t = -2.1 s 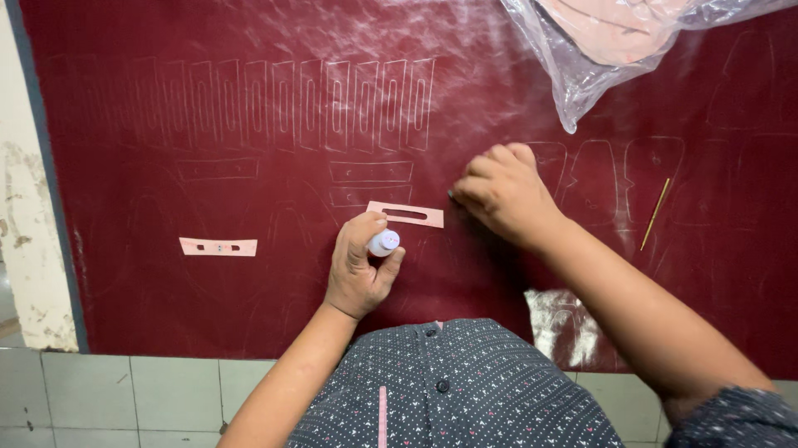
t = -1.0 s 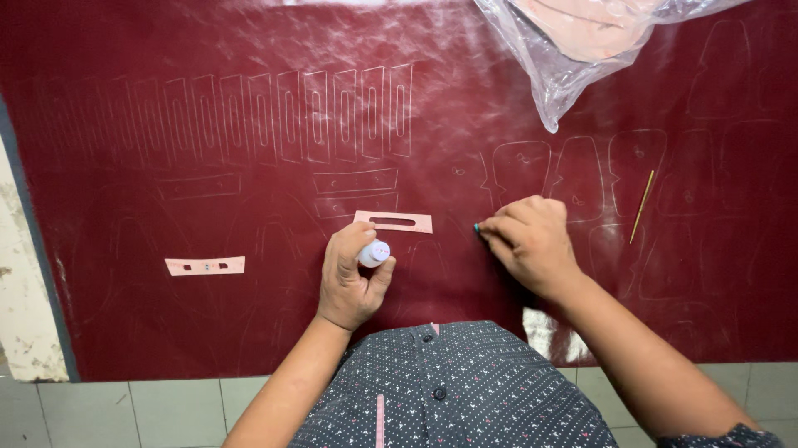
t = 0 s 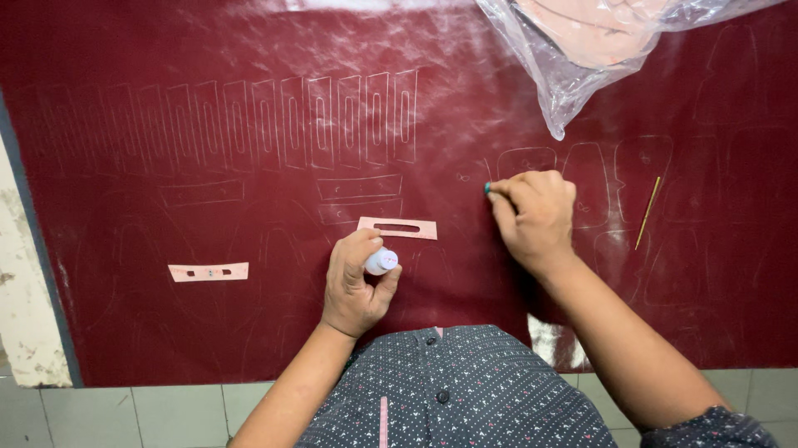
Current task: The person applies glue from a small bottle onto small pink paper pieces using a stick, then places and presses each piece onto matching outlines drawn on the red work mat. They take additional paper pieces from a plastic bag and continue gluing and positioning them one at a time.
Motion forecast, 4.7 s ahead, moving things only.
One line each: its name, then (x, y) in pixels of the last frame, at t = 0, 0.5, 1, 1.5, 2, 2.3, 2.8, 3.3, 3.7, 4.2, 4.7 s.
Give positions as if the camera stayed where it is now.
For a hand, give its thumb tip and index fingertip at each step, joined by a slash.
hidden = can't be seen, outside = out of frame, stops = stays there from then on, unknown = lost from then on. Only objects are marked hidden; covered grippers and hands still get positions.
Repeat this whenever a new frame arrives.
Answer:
small white bottle with red label: (380, 263) (381, 261) (375, 262) (379, 248) (381, 252) (382, 253) (384, 252) (381, 253) (365, 249) (307, 203) (312, 210)
small green cloth: (487, 188) (480, 153) (481, 244) (486, 238) (441, 179) (453, 164) (468, 151) (518, 204) (597, 174) (694, 164) (694, 164)
thin yellow stick: (647, 213) (647, 213) (647, 213) (647, 213) (647, 213) (647, 213) (647, 213) (647, 213) (647, 213) (643, 194) (633, 190)
left hand: (400, 266)/(377, 241) (401, 267)/(378, 242) (389, 258)/(367, 230) (393, 250)/(375, 222) (395, 251)/(375, 228) (397, 256)/(376, 232) (398, 254)/(377, 230) (397, 254)/(376, 229) (384, 247)/(355, 222) (331, 207)/(285, 180) (355, 238)/(325, 223)
right hand: (486, 201)/(487, 197) (485, 165)/(488, 162) (477, 249)/(477, 242) (484, 245)/(486, 232) (453, 174)/(452, 172) (460, 167)/(463, 164) (464, 173)/(466, 176) (522, 209)/(523, 205) (597, 185)/(600, 181) (621, 189)/(650, 176) (626, 186)/(642, 177)

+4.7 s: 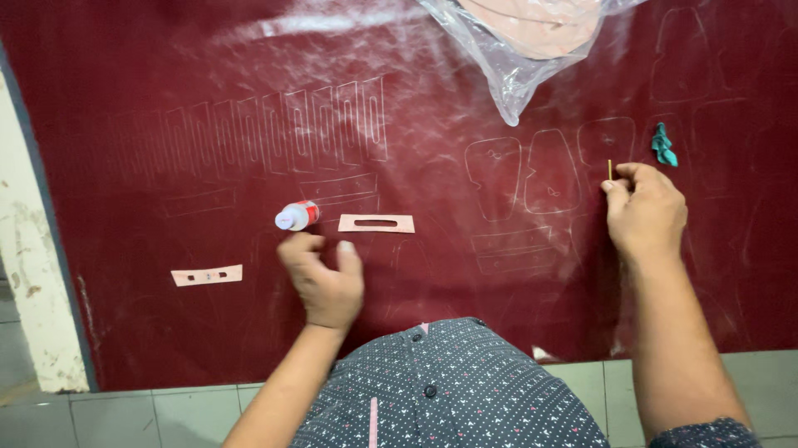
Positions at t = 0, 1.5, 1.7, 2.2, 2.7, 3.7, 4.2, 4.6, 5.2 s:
thin yellow stick: (610, 178) hidden (527, 234) (526, 235) (527, 236) hidden hidden hidden hidden
pink paper piece with one long slot: (377, 223) (427, 203) (421, 201) stops
left hand: (347, 244)/(316, 230) (449, 259)/(428, 208) (450, 267)/(431, 215) (452, 274)/(433, 221) (454, 275)/(434, 216) (449, 278)/(442, 235) (451, 279)/(433, 219) stops
right hand: (607, 177)/(622, 166) (483, 228)/(473, 205) (460, 236)/(451, 206) (460, 235)/(455, 201) (460, 235)/(459, 195) (457, 241)/(461, 200) stops

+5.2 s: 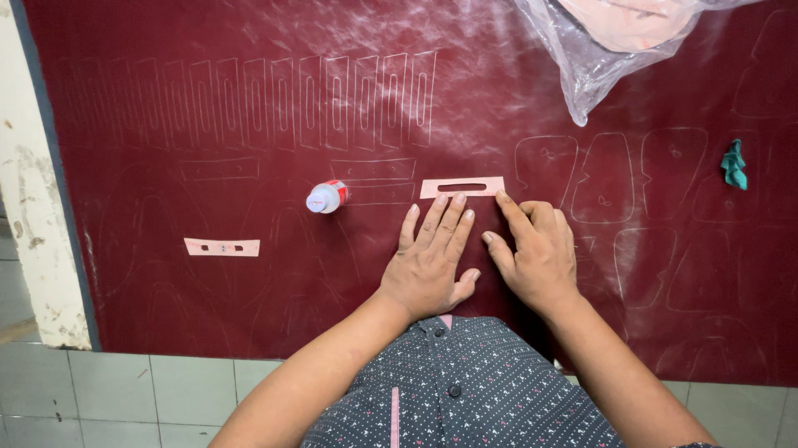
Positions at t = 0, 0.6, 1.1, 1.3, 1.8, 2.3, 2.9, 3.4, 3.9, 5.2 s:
pink paper piece with one long slot: (461, 187) (492, 195) (634, 172) stops
pink paper piece with two small holes: (222, 248) (222, 248) (383, 270) (433, 237) (466, 184) stops
left hand: (475, 275)/(468, 210) (343, 260)/(338, 243) (394, 309)/(385, 277) (427, 288)/(427, 264) (470, 253)/(466, 205) (468, 253)/(460, 203) (448, 248)/(435, 205) (472, 251)/(469, 203) stops
right hand: (487, 236)/(501, 195) (515, 208)/(530, 193) (572, 211)/(579, 201) (477, 251)/(471, 227) (487, 214)/(495, 186) (489, 220)/(493, 187) (488, 222)/(491, 188) (489, 221)/(492, 189) (492, 235)/(499, 208) (491, 234)/(503, 196)

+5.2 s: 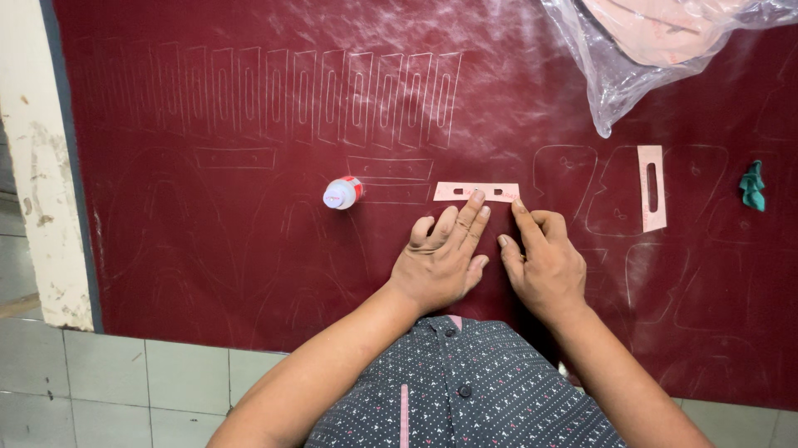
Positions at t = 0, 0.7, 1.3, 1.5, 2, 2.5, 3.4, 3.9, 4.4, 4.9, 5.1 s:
thin yellow stick: hidden hidden hidden hidden (461, 187) (456, 183) (536, 191) (536, 211) (542, 208) (547, 205) (550, 204)
left hand: (482, 257)/(483, 210) (482, 257)/(483, 210) (484, 258)/(489, 207) (486, 258)/(493, 208) (489, 262)/(484, 215) (488, 263)/(482, 218) (498, 224)/(481, 216) (513, 173)/(499, 183) (515, 166)/(489, 194) (478, 252)/(479, 201) (482, 257)/(486, 206)
right hand: (502, 241)/(515, 204) (501, 240)/(519, 201) (538, 226)/(539, 194) (570, 184)/(554, 169) (453, 190)/(454, 184) (451, 184)/(452, 177) (533, 200)/(539, 193) (531, 216)/(536, 210) (464, 224)/(462, 211) (529, 222)/(523, 206) (540, 202)/(534, 193)

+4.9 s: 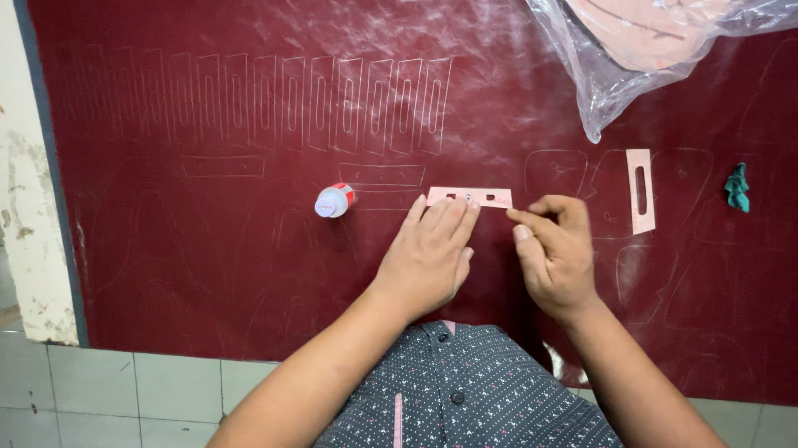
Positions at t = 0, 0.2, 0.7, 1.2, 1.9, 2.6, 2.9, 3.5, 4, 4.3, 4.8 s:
thin yellow stick: (540, 208) (542, 207) (529, 217) (514, 209) (505, 207) (495, 208) (483, 206) (519, 186) (507, 201) stops
pink paper piece with two small holes: (470, 197) (470, 197) (470, 197) (470, 197) (470, 197) (470, 197) (470, 197) (472, 191) (473, 174) stops
left hand: (471, 256)/(472, 204) (475, 260)/(479, 209) (475, 262)/(482, 215) (474, 267)/(481, 216) (473, 269)/(480, 216) (472, 276)/(477, 219) (472, 277)/(474, 224) (481, 269)/(483, 209) (488, 265)/(483, 202) (489, 264)/(476, 194) (488, 264)/(473, 193)
right hand: (521, 226)/(515, 210) (532, 205)/(527, 196) (512, 208)/(512, 203) (503, 207)/(499, 199) (491, 206)/(489, 201) (486, 207)/(478, 197) (472, 207)/(469, 195) (516, 190)/(509, 179) (503, 204)/(501, 175) stops

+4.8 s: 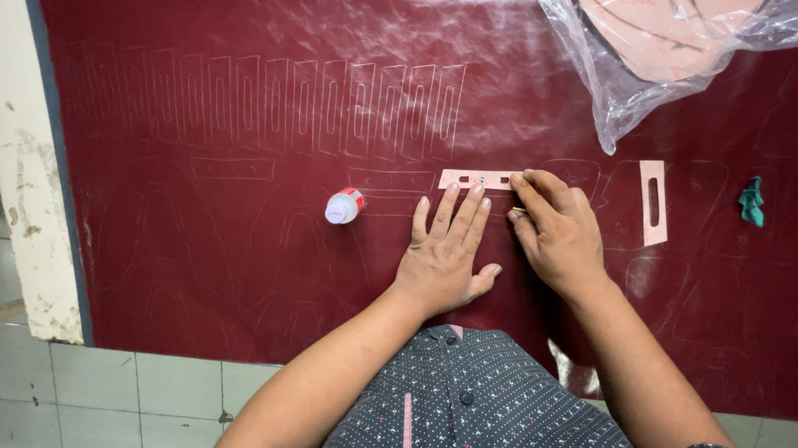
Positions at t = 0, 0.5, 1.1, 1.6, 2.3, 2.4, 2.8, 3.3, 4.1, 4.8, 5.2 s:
thin yellow stick: (519, 209) (537, 227) (533, 233) (536, 231) (537, 234) (542, 229) (484, 177) (460, 174) (551, 183) (550, 201) (497, 195)
left hand: (497, 270)/(483, 199) (496, 270)/(483, 200) (496, 271)/(481, 201) (496, 271)/(486, 201) (497, 271)/(487, 198) (497, 271)/(488, 200) (498, 272)/(483, 222) (498, 273)/(480, 241) (489, 223)/(487, 171) (499, 174)/(486, 170) (497, 158)/(479, 151)
right hand: (514, 215)/(517, 180) (527, 222)/(531, 192) (522, 222)/(528, 192) (521, 222)/(529, 194) (524, 225)/(528, 197) (532, 221)/(531, 194) (478, 180)/(475, 170) (450, 178)/(455, 170) (531, 182)/(538, 177) (542, 200)/(547, 195) (499, 201)/(502, 193)

